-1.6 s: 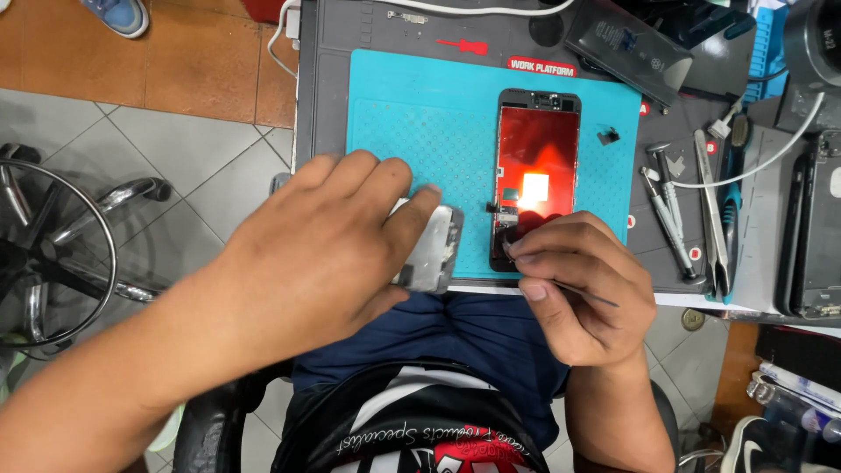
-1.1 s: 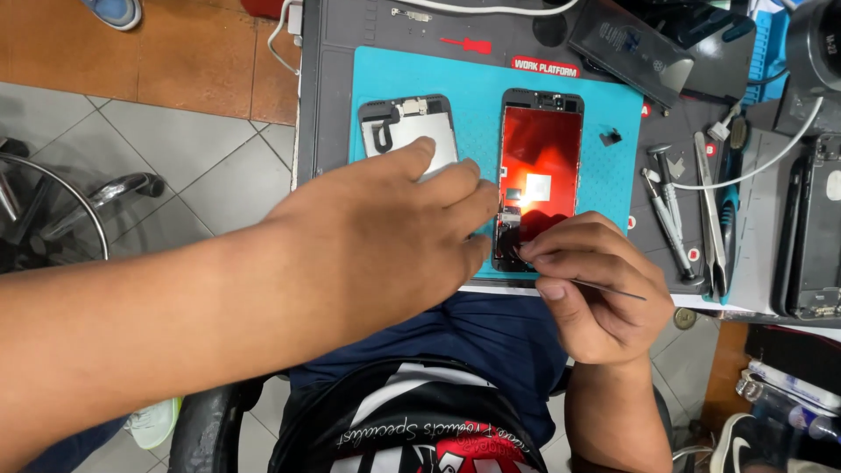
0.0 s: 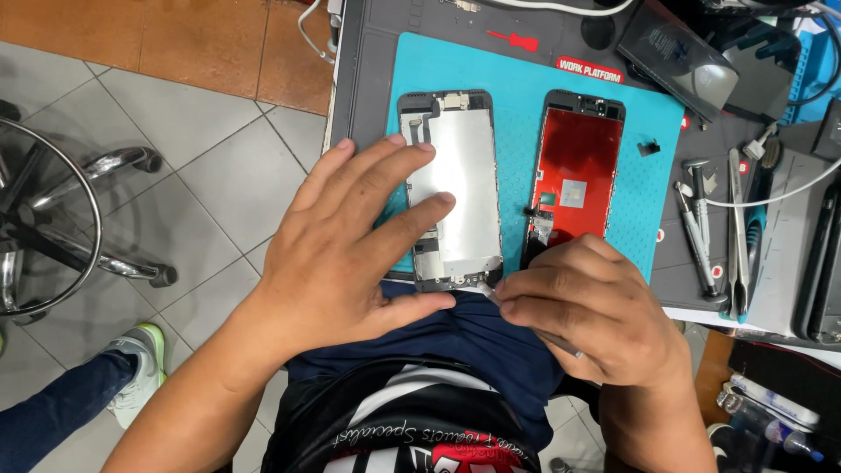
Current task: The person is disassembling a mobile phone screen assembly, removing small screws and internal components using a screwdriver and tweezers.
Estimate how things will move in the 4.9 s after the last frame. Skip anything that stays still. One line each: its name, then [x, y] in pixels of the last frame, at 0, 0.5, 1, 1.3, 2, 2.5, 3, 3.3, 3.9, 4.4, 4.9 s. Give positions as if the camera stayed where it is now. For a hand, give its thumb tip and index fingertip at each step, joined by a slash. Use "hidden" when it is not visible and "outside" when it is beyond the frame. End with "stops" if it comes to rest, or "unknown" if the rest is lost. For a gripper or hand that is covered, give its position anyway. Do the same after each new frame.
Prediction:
silver-backed phone screen assembly: [451, 191] [453, 188] [453, 188] [453, 188] [455, 190] [464, 171] [469, 165] [463, 166] [458, 193] [459, 230] [458, 231]
flat metal pry tool: [536, 326] [536, 330] [534, 332] [526, 336] [542, 337] [610, 348] [516, 342] [508, 327] [505, 164] [503, 40] [694, 210]
small home button with flex cable: [467, 280] [467, 280] [467, 280] [467, 280] [467, 280] [467, 280] [480, 284] [477, 280] [487, 140] [496, 22] [503, 26]
left hand: [460, 302]/[444, 204] [462, 301]/[445, 202] [464, 304]/[448, 203] [463, 302]/[448, 202] [456, 297]/[452, 222] [466, 288]/[456, 213] [465, 291]/[462, 199] [451, 287]/[450, 192] [446, 321]/[451, 227] [442, 333]/[432, 277] [419, 298]/[447, 253]
right hand: [531, 323]/[507, 311] [525, 322]/[509, 312] [524, 324]/[509, 312] [514, 323]/[506, 322] [521, 320]/[512, 316] [548, 325]/[566, 323] [468, 295]/[497, 271] [465, 273]/[490, 273] [596, 204]/[600, 210] [527, 38]/[524, 31] [676, 233]/[676, 195]

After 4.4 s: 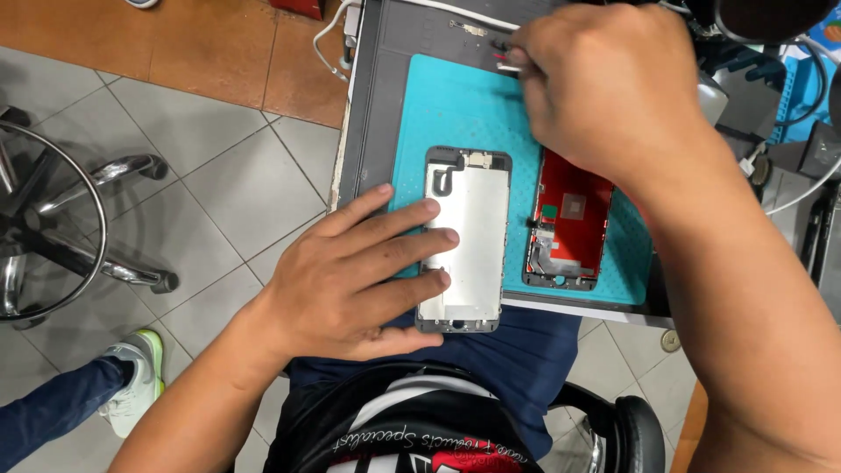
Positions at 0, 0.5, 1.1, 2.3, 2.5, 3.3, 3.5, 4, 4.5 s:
flat metal pry tool: [510, 67] [684, 224] [667, 253] [667, 253] [667, 253] [667, 253] [667, 253] hidden hidden
precision screwdriver with black grip and silver cap: [697, 222] [697, 222] [697, 222] [684, 224] [684, 236] [723, 172] [611, 84] [526, 130] [519, 128]
left hand: [448, 338]/[439, 285] [428, 304]/[454, 262] [436, 332]/[458, 287] [456, 356]/[451, 285] [456, 378]/[449, 286] [460, 350]/[452, 278] [459, 354]/[452, 279] [450, 348]/[449, 277] [450, 344]/[446, 273]
right hand: [529, 62]/[526, 54] [670, 245]/[670, 209] [660, 245]/[656, 256] [685, 254]/[707, 236] [680, 254]/[691, 230] [676, 190]/[737, 137] [580, 128]/outside [516, 160]/[590, 88] [506, 151]/[582, 86]

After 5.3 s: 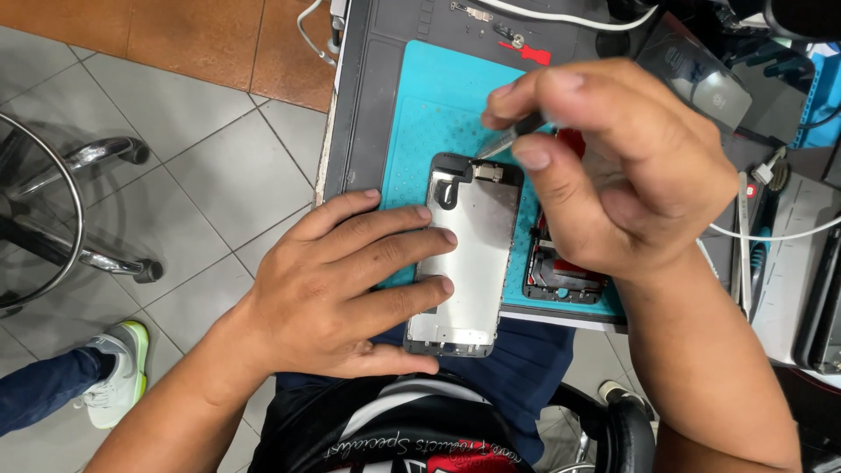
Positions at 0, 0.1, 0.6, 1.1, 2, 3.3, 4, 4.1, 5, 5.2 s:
precision screwdriver with black grip and silver cap: [513, 134] [518, 139] [532, 142] [536, 134] [538, 129] [534, 149] [525, 166] [531, 169] stops
left hand: [445, 372]/[442, 291] [444, 372]/[444, 293] [400, 287]/[412, 237] [546, 168]/[550, 30] [448, 149]/[455, 151] [447, 165]/[436, 175] [447, 165]/[436, 175] [449, 166]/[434, 175] [454, 164]/[439, 173] [459, 161]/[445, 172]
right hand: [529, 138]/[553, 84] [504, 174]/[557, 99] [553, 141]/[589, 104] [527, 164]/[586, 89] [542, 150]/[603, 66] [551, 147]/[597, 95] [516, 196]/[551, 147] [519, 187]/[562, 152] [557, 169]/[570, 134] [557, 155]/[587, 133]

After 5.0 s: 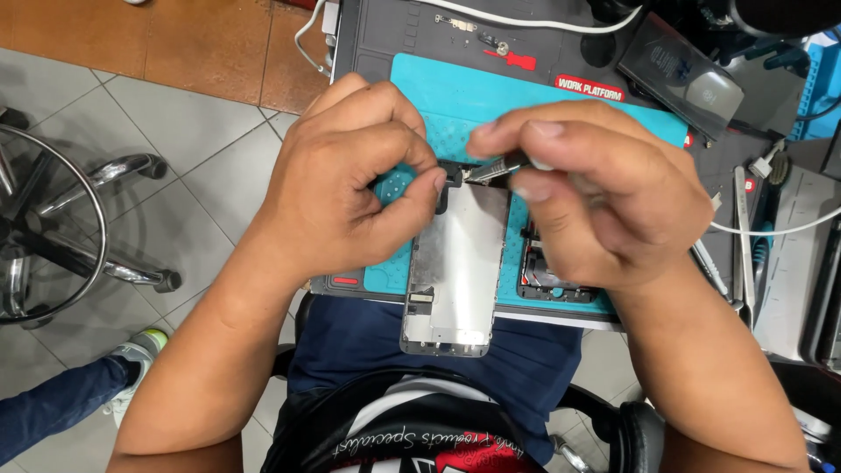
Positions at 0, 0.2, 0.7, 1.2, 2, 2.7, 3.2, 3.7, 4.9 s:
precision screwdriver with black grip and silver cap: [502, 166] [506, 165] [508, 153] [509, 153] [537, 156] [539, 138] [534, 148] [536, 147] [542, 145]
left hand: [437, 169]/[422, 179] [442, 167]/[429, 177] [449, 171]/[444, 169] [451, 172]/[447, 170] [461, 183]/[450, 180] [454, 178]/[450, 184] [455, 178]/[450, 181] [453, 178]/[450, 181] [393, 31]/[404, 68]
right hand: [529, 171]/[536, 138] [530, 158]/[554, 136] [536, 158]/[564, 104] [537, 153]/[565, 103] [566, 157]/[633, 113] [556, 129]/[595, 84] [567, 136]/[578, 97] [514, 164]/[571, 111] [545, 156]/[586, 104]

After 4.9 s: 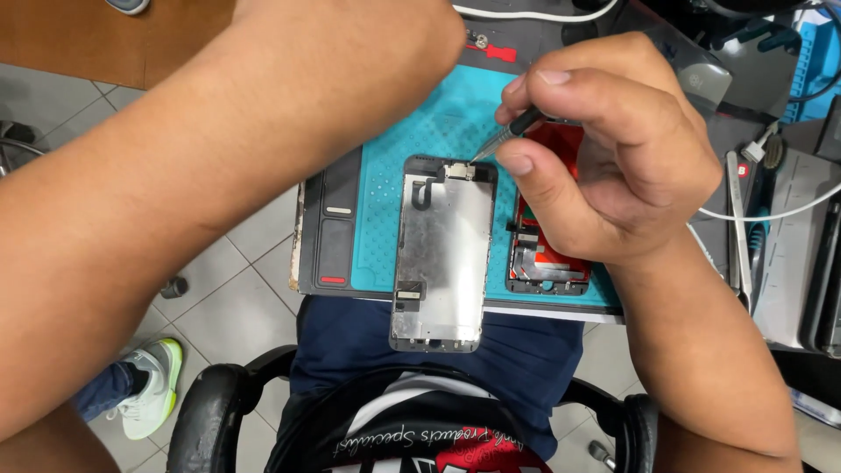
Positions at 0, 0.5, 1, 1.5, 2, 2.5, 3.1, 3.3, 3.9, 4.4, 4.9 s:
precision screwdriver with black grip and silver cap: [509, 130] [512, 128] [511, 133] [513, 135] [515, 122] [514, 121] [515, 128] [518, 126] [550, 132] [520, 149] [503, 161]
right hand: [514, 141]/[549, 85] [511, 137]/[549, 80] [523, 126]/[557, 85] [536, 129]/[551, 92] [502, 141]/[545, 77] [542, 121]/[563, 58] [538, 125]/[561, 72] [541, 124]/[572, 69] [577, 121]/[634, 75] [531, 147]/[564, 113] [506, 158]/[543, 130]

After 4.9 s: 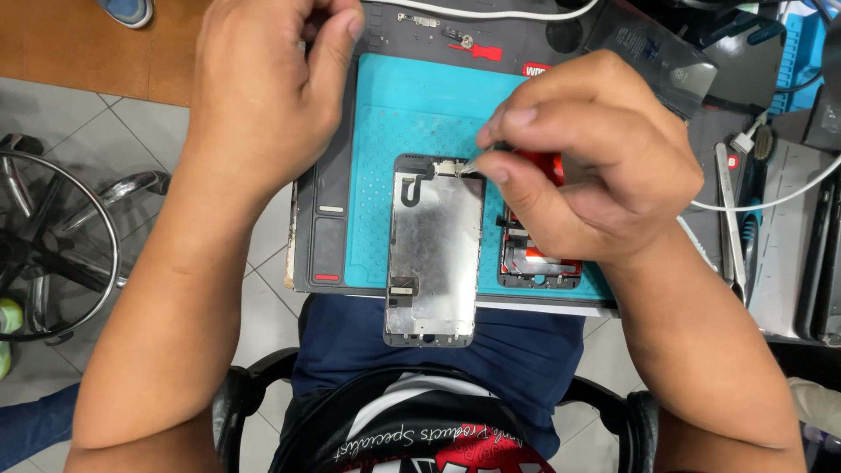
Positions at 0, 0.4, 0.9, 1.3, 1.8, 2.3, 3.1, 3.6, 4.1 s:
precision screwdriver with black grip and silver cap: [484, 156] [494, 156] [489, 156] [481, 161] [475, 169] [483, 155] [490, 146] [513, 140] [529, 136]
left hand: [345, 21]/[341, 36] [394, 30]/[373, 34] [378, 25]/[372, 35] [386, 95]/[430, 59] [405, 127]/[438, 117] [406, 133]/[440, 130] [433, 184]/[447, 170] [447, 180]/[443, 170] [422, 169]/[424, 183]
right hand: [486, 154]/[520, 125] [482, 174]/[511, 128] [489, 165]/[519, 134] [474, 179]/[498, 125] [478, 163]/[505, 137] [495, 155]/[497, 119] [514, 138]/[525, 96] [536, 128]/[568, 85] [548, 117]/[582, 76]

